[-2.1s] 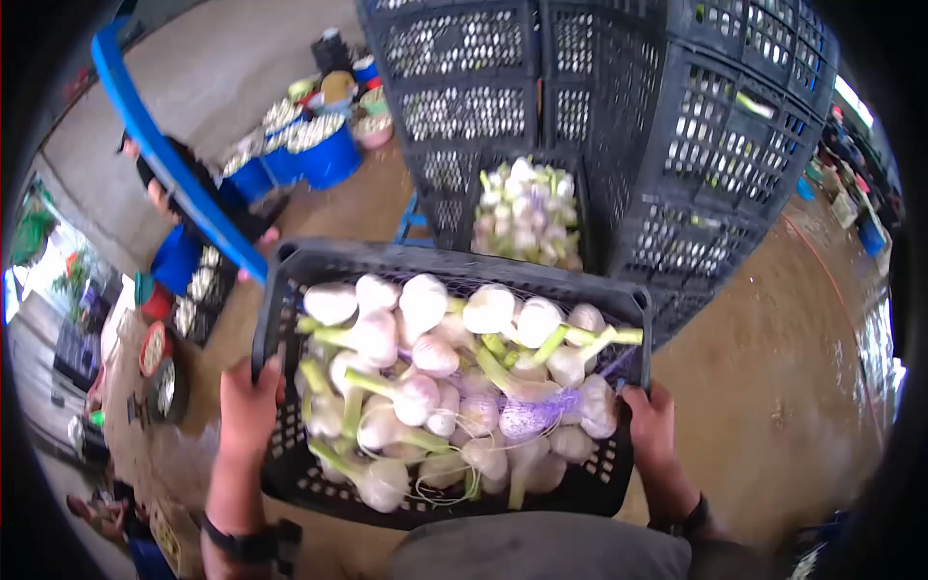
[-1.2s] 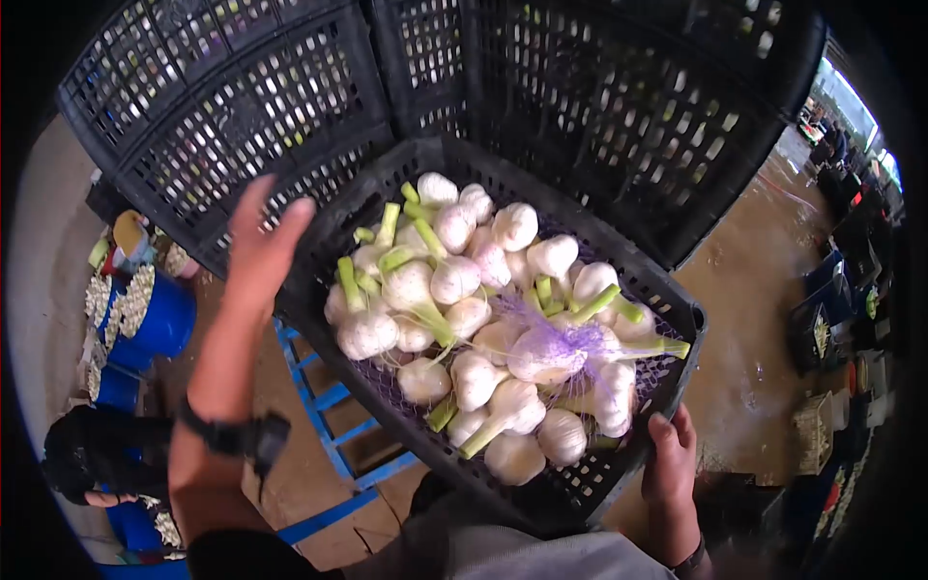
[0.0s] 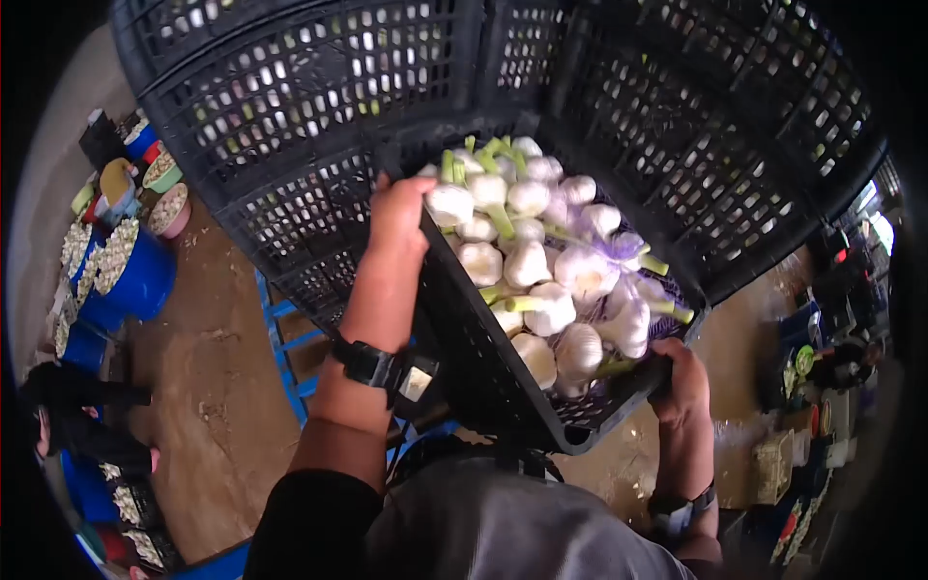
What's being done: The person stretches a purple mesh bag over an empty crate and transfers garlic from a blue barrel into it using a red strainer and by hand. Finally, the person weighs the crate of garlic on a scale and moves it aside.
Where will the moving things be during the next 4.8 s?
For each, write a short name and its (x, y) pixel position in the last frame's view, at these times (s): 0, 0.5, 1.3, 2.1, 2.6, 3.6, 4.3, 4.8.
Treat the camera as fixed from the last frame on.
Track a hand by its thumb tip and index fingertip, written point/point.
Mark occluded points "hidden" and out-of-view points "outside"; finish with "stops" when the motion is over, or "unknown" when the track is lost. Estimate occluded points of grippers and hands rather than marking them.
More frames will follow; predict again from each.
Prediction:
black crate filled with garlic: (539, 290) (541, 295) (558, 297) (570, 305) (514, 281) (601, 316) (593, 321) (585, 305)
left hand: (427, 183)/(410, 159) (417, 179)/(431, 182) (412, 161)/(422, 169) (425, 172)/(439, 176) (414, 171)/(399, 171) (609, 415)/(585, 402) (607, 402)/(593, 405) (607, 390)/(593, 394)
right hand: (659, 340)/(649, 330) (644, 330)/(643, 328) (663, 338)/(679, 343) (646, 344)/(673, 330) (615, 390)/(607, 387) (621, 349)/(572, 350) (616, 358)/(568, 358) (607, 353)/(561, 354)

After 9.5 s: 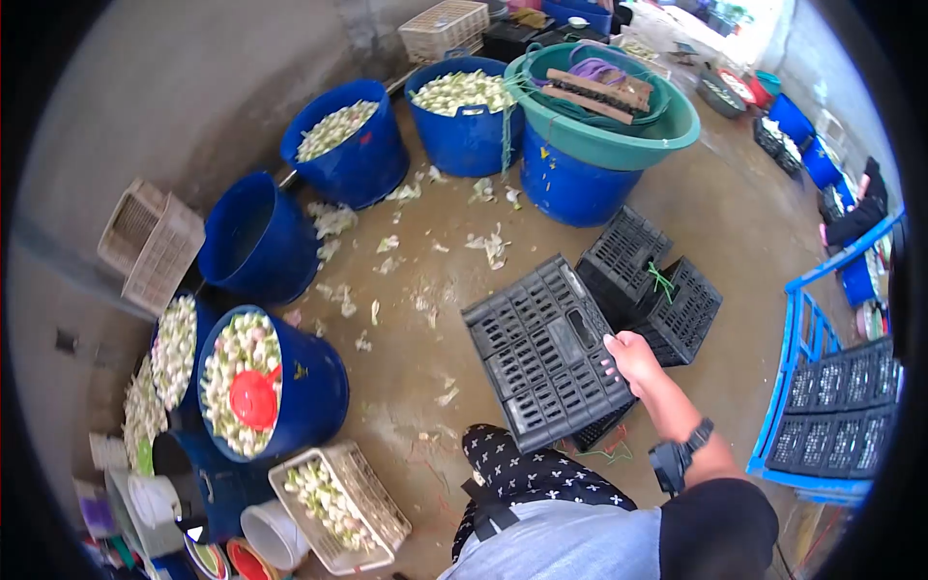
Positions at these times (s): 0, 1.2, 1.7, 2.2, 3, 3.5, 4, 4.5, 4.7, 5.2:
empty black crate: hidden (491, 236) (423, 283) (436, 346) stops
purple mesh bag: hidden (547, 66) (546, 60) outside (339, 6) (367, 30) (384, 34) (410, 32) (417, 29) (420, 39)

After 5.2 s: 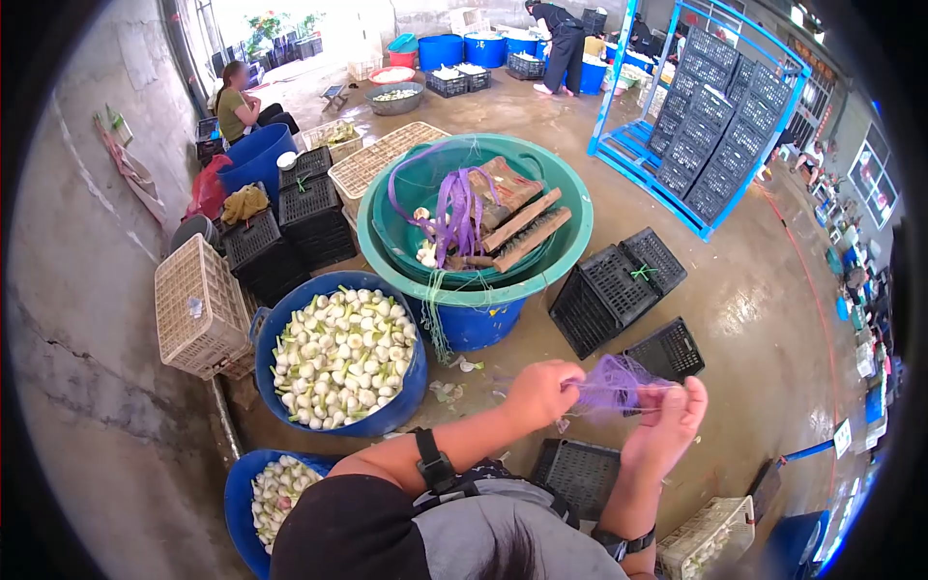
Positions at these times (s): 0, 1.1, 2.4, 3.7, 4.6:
purple mesh bag: (615, 387) (665, 448) (684, 473) (635, 436) (642, 426)
left hand: (574, 380)/(579, 370) (553, 458)/(547, 456) (627, 322)/(648, 342) (556, 388)/(563, 382) (545, 379)/(551, 360)
right hand: (670, 387)/(679, 377) (764, 458)/(763, 457) (697, 480)/(703, 466) (723, 485)/(727, 475) (741, 454)/(762, 438)

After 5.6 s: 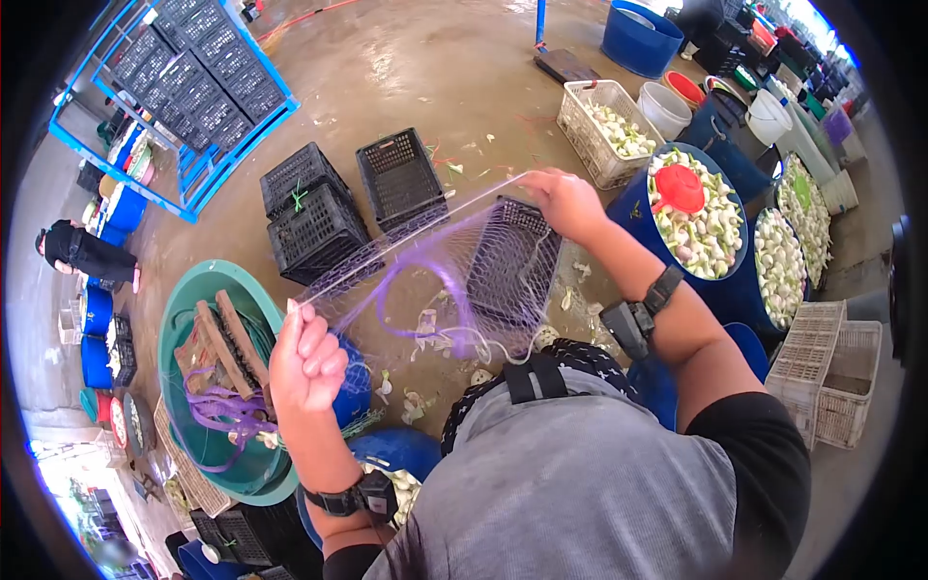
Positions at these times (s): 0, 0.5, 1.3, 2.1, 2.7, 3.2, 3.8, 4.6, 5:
purple mesh bag: (428, 268) (395, 286) (519, 271) (548, 210) (523, 234) (521, 224) (515, 241) (502, 256) (492, 267)
left hand: (290, 310)/(305, 319) (252, 373)/(262, 371) (331, 405)/(327, 407) (451, 194)/(449, 200) (474, 198)/(472, 200) (481, 168)/(478, 168) (465, 231)/(462, 237) (447, 284)/(465, 284) (448, 301)/(455, 302)
right hand: (543, 185)/(528, 176) (586, 173)/(556, 161) (691, 107)/(691, 95) (635, 221)/(633, 220) (575, 250)/(573, 248) (567, 265)/(565, 264) (563, 269)/(561, 270) (541, 273)/(534, 275) (532, 276)/(525, 282)

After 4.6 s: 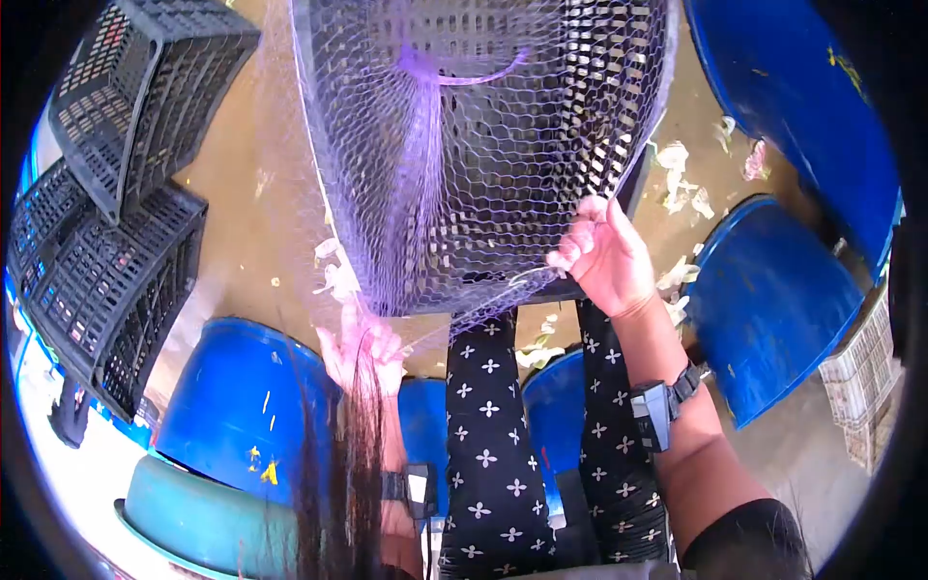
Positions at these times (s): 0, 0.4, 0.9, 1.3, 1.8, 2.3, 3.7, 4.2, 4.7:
empty black crate: (478, 145) (478, 145) (491, 123) (492, 141) (487, 160) (466, 188) stops
purple mesh bag: (442, 138) (418, 161) (479, 112) (483, 136) (483, 144) (419, 162) (413, 212) (390, 187) hidden
left hand: (316, 327)/(360, 299) (347, 296)/(362, 271) outside outside (237, 71)/(268, 69) (291, 258)/(309, 263) (338, 310)/(364, 311) (312, 5)/outside unknown
right hand: (617, 200)/(596, 220) (579, 206)/(561, 244) (642, 224)/(616, 272) (661, 258)/(641, 302) (633, 258)/(621, 287) (522, 275)/(503, 302) (402, 327)/(392, 337) (385, 344)/(380, 356) unknown

